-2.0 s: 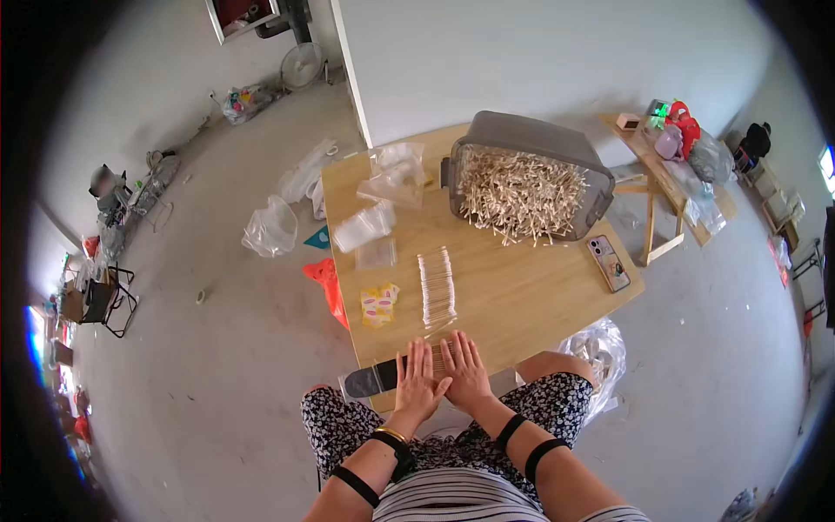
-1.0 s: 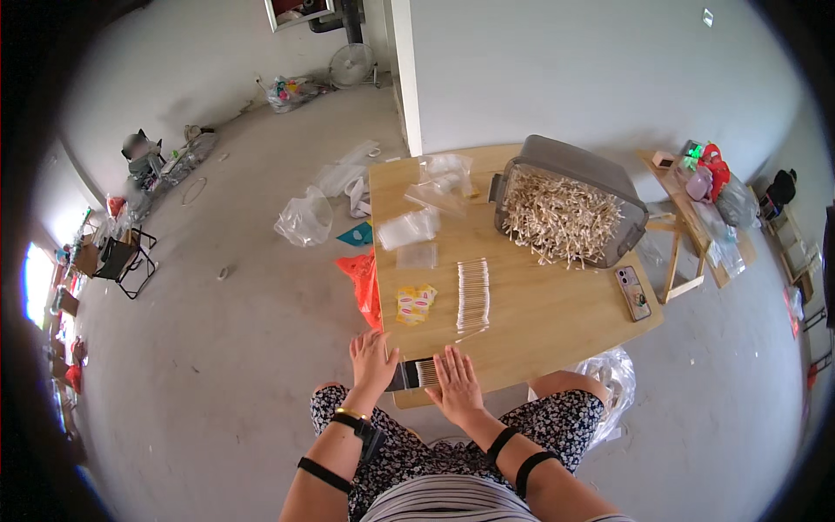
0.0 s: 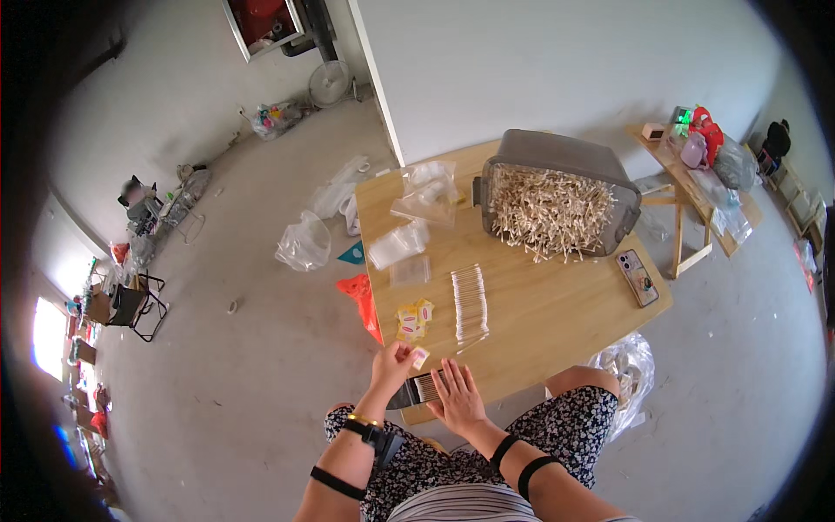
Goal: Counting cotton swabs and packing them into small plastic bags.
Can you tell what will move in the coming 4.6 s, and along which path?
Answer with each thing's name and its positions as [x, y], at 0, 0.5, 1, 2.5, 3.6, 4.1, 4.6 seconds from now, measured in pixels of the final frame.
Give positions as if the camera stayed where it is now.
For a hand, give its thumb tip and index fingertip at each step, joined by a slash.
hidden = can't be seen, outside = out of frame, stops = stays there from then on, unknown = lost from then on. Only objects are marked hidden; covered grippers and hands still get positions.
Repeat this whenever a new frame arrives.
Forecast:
yellow and pink paper label: [419, 356] [423, 389] [422, 388] hidden [397, 399] stops
left hand: [414, 353]/[407, 351] [422, 381]/[415, 374] [415, 374]/[407, 372] [406, 383]/[400, 386] [371, 381]/[371, 386] [328, 418]/[326, 414] [368, 384]/[356, 379]
right hand: [430, 402]/[435, 369] [428, 401]/[434, 367] [427, 401]/[431, 368] [405, 414]/[414, 373] [440, 398]/[450, 360] [568, 363]/[582, 341] [459, 396]/[465, 360]

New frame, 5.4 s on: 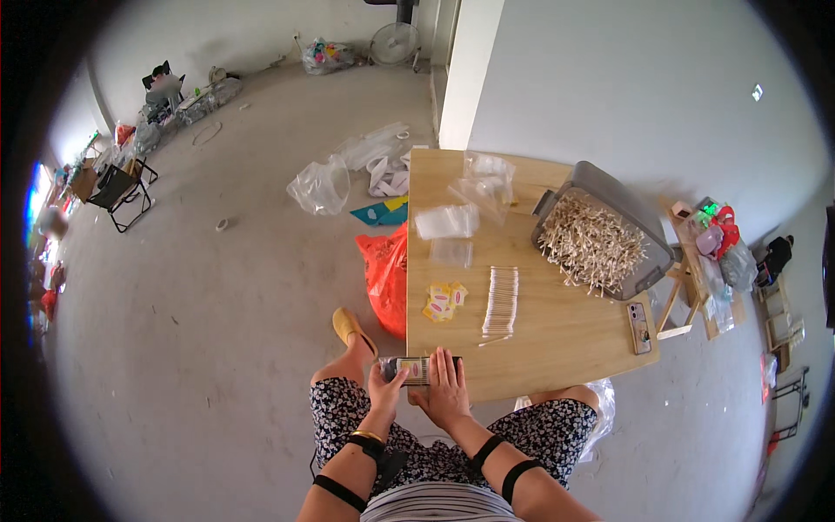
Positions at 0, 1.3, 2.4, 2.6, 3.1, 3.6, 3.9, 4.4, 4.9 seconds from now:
left hand: [406, 367]/[394, 360] [403, 360]/[388, 341] [490, 358]/[482, 317] [488, 360]/[481, 319] [491, 356]/[481, 316] [461, 351]/[465, 340] [469, 341]/[470, 336] [458, 345]/[459, 328] [465, 349]/[464, 326]
right hand: [412, 393]/[436, 354] [495, 384]/[505, 367] [529, 326]/[524, 328] [529, 326]/[524, 326] [528, 324]/[523, 325] [521, 325]/[518, 326] [519, 328]/[517, 328] [495, 342]/[501, 321] [492, 335]/[493, 319]

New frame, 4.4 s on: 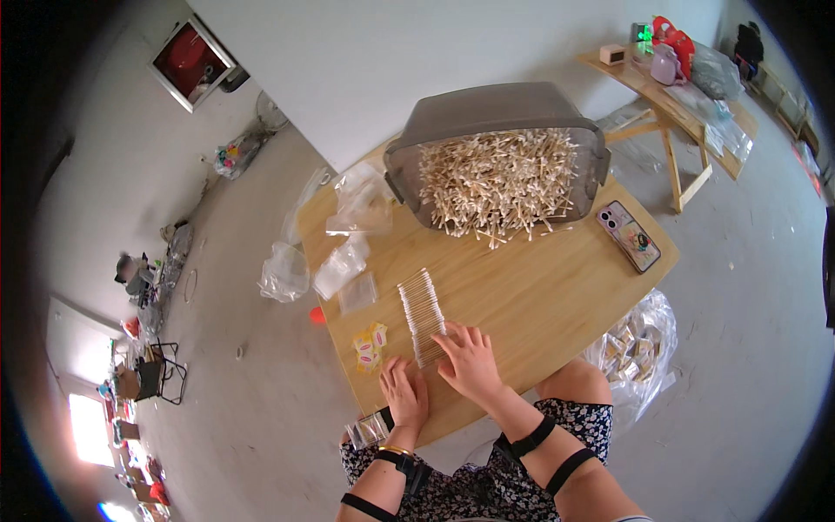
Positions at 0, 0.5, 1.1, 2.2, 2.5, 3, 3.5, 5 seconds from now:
small clear plastic bag: [367, 431] [367, 431] [367, 431] [367, 431] [367, 431] [367, 431] [367, 431] [392, 416]
yellow and pink paper label: [368, 431] [368, 431] [368, 431] [368, 431] [368, 431] [368, 431] [368, 431] [391, 417]
bunch of cotton swabs: [429, 347] [434, 349] [436, 354] [439, 361] [440, 363] [449, 362] [455, 355] [416, 405]
left hand: [419, 376]/[408, 362] [427, 377]/[410, 358] [448, 373]/[428, 344] [439, 379]/[405, 352] [452, 376]/[415, 350] [462, 382]/[434, 350] [467, 384]/[438, 350] [372, 406]/[375, 414]
right hand: [446, 360]/[438, 336] [446, 350]/[436, 335] [447, 351]/[438, 336] [453, 374]/[456, 333] [444, 379]/[448, 338] [450, 377]/[448, 337] [471, 381]/[473, 332] [423, 418]/[416, 384]

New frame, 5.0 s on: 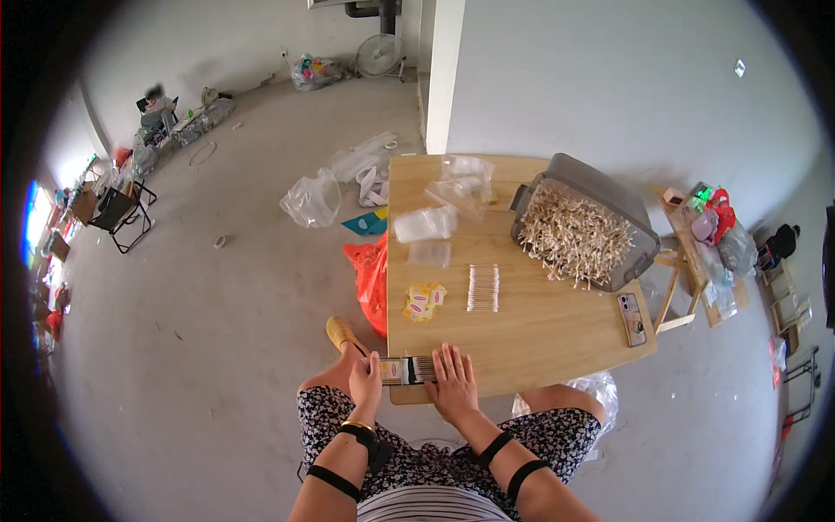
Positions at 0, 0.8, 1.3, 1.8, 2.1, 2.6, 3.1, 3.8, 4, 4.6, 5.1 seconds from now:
bunch of cotton swabs: [483, 298] [483, 298] [483, 298] [480, 301] [478, 301] [477, 309] [480, 336] [462, 338] [455, 345] [430, 359] [408, 371]
left hand: [377, 353]/[368, 363] [364, 352]/[370, 373] [364, 352]/[367, 357] [390, 358]/[381, 347] [448, 358]/[442, 337] [477, 332]/[471, 300] [473, 361]/[464, 325] [463, 353]/[443, 320] [418, 339]/[392, 312] [371, 349]/[367, 364] [363, 348]/[371, 365]
right hand: [426, 383]/[437, 351] [410, 389]/[426, 353] [414, 376]/[430, 343] [485, 307]/[481, 291] [482, 307]/[480, 293] [484, 320]/[480, 302] [484, 364]/[496, 335] [456, 355]/[474, 324] [444, 363]/[466, 329] unknown

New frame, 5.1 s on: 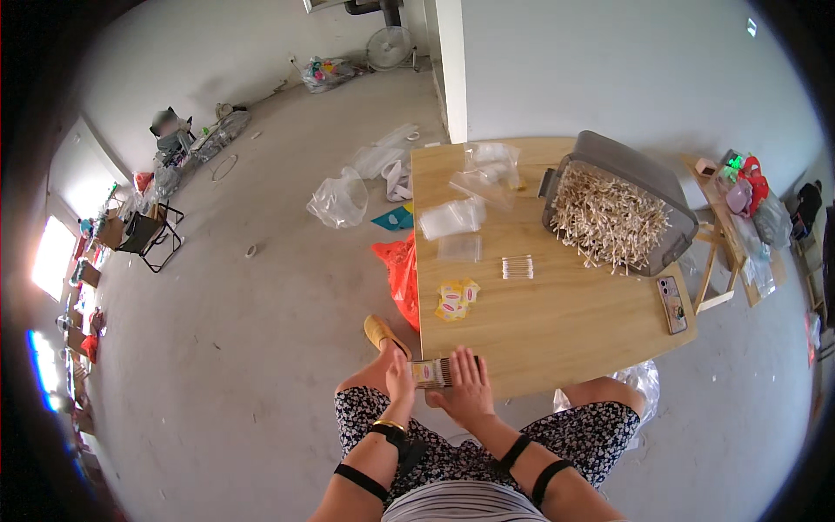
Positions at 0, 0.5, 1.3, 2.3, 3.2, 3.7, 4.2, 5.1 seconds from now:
bunch of cotton swabs: [518, 268] [518, 268] [511, 270] [517, 300] [520, 343] [521, 338] [521, 339] [526, 344]
single cotton swab: hidden hidden hidden hidden [519, 315] [523, 307] [549, 281] [553, 277]
left hand: [398, 349]/[408, 365] [404, 355]/[408, 362] [448, 340]/[445, 331] [517, 325]/[506, 289] [520, 370]/[509, 332] [521, 359]/[510, 322] [521, 349]/[513, 313] [521, 358]/[519, 319]
right hand: [432, 394]/[455, 354] [427, 397]/[448, 354] [511, 269]/[511, 250] [579, 266]/[593, 264] [521, 325]/[524, 323] [527, 316]/[529, 316] [547, 308]/[550, 297] [518, 364]/[539, 328]

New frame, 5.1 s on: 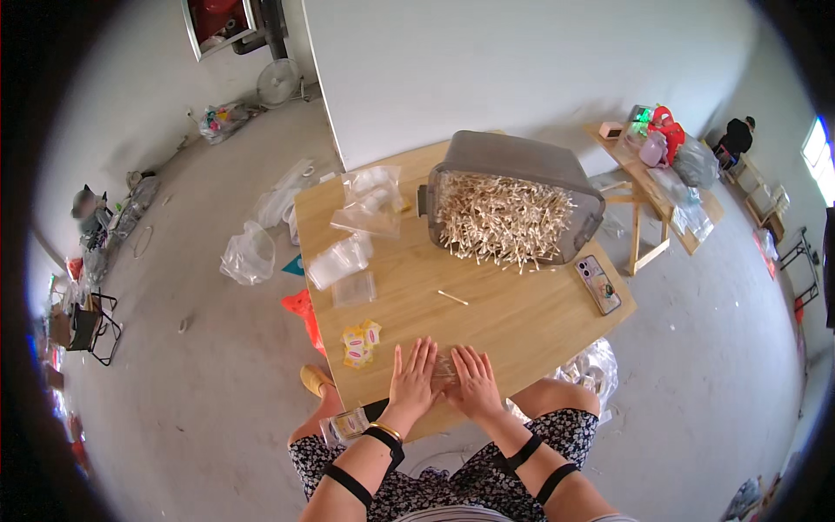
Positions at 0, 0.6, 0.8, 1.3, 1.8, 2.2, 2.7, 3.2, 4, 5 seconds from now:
bunch of cotton swabs: [444, 372] [445, 378] [445, 381] [430, 378] [431, 377] [427, 378] [384, 411] [371, 416] hidden hidden
left hand: [447, 383]/[433, 346] [453, 400]/[434, 361] [455, 404]/[434, 364] [435, 394]/[405, 358] [443, 394]/[420, 360] [352, 395]/[332, 377] [328, 404]/[342, 417] [325, 404]/[345, 408] [326, 410]/[339, 414] [358, 411]/[360, 411]
right hand: [446, 390]/[455, 349] [447, 400]/[460, 356] [448, 404]/[464, 360] [435, 405]/[455, 362] [426, 397]/[440, 358] [420, 398]/[434, 360] [395, 421]/[390, 389] [372, 436]/[371, 398] [373, 434]/[374, 395] [385, 423]/[376, 413]

